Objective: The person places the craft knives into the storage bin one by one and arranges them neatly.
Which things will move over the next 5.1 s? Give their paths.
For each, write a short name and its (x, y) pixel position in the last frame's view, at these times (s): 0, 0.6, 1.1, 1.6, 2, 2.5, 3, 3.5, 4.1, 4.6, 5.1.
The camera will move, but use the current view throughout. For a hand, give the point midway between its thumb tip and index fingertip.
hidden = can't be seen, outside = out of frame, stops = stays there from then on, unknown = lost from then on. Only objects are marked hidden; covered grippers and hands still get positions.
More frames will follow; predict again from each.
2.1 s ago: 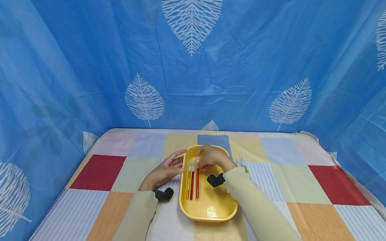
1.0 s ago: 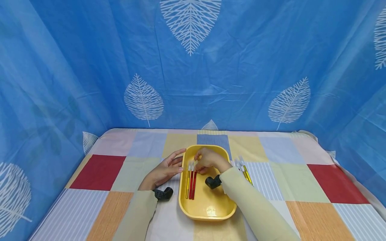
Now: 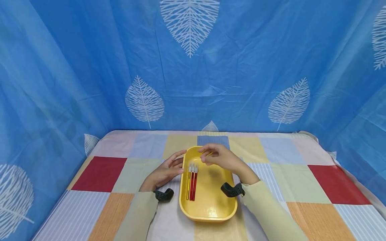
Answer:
gold craft knife: (249, 175) (249, 175) (249, 175) (249, 175) (249, 175) (249, 175) (249, 175) (249, 175) (250, 170) (250, 167) (252, 165)
right hand: (202, 156) (214, 158) (226, 152) (237, 147) (243, 148) (243, 154) (244, 157) (243, 160) (244, 159) (245, 156) (247, 153)

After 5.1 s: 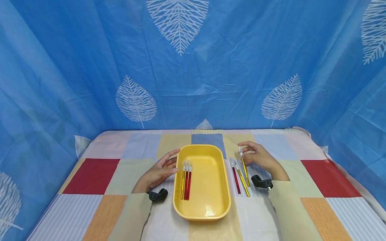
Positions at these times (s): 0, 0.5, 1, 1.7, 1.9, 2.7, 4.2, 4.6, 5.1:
gold craft knife: (245, 167) (244, 165) (238, 163) (226, 168) (225, 169) (213, 172) (196, 177) (195, 180) (194, 181)
right hand: (241, 151) (240, 147) (237, 146) (226, 149) (225, 150) (212, 152) (195, 160) (195, 164) (195, 166)

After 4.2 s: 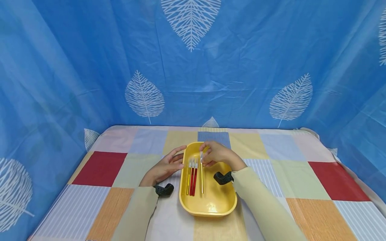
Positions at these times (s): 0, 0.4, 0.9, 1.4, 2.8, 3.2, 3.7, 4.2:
right hand: (201, 157) (201, 161) (201, 163) (200, 163) (211, 156) (223, 150) (234, 147) (243, 147)

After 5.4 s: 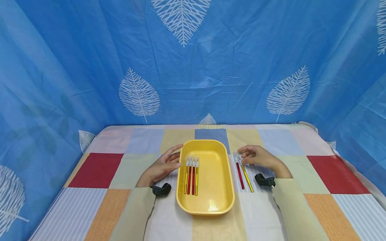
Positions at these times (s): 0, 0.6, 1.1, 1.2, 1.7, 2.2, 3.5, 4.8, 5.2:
gold craft knife: (246, 175) (245, 174) (245, 171) (245, 170) (243, 165) (236, 163) (217, 167) (203, 171) (201, 175)
right hand: (241, 158) (240, 160) (241, 156) (241, 155) (239, 148) (234, 146) (215, 150) (201, 155) (201, 159)

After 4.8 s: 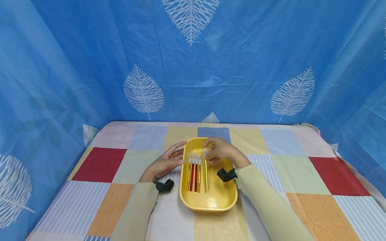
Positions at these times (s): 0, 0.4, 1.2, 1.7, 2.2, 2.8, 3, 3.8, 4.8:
right hand: (205, 153) (204, 157) (203, 159) (202, 154) (201, 151) (217, 148) (223, 147) (240, 141) (240, 151)

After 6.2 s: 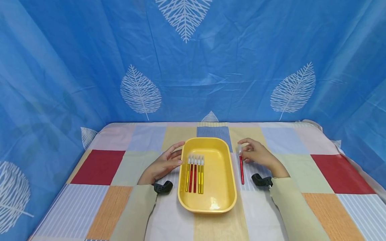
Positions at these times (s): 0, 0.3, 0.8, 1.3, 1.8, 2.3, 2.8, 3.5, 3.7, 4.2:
red craft knife: (241, 165) (241, 160) (242, 153) (239, 151) (226, 157) (215, 162) (211, 166) (208, 172) (206, 174) (205, 174)
right hand: (241, 149) (242, 143) (243, 136) (240, 132) (226, 138) (215, 143) (212, 149) (208, 156) stops

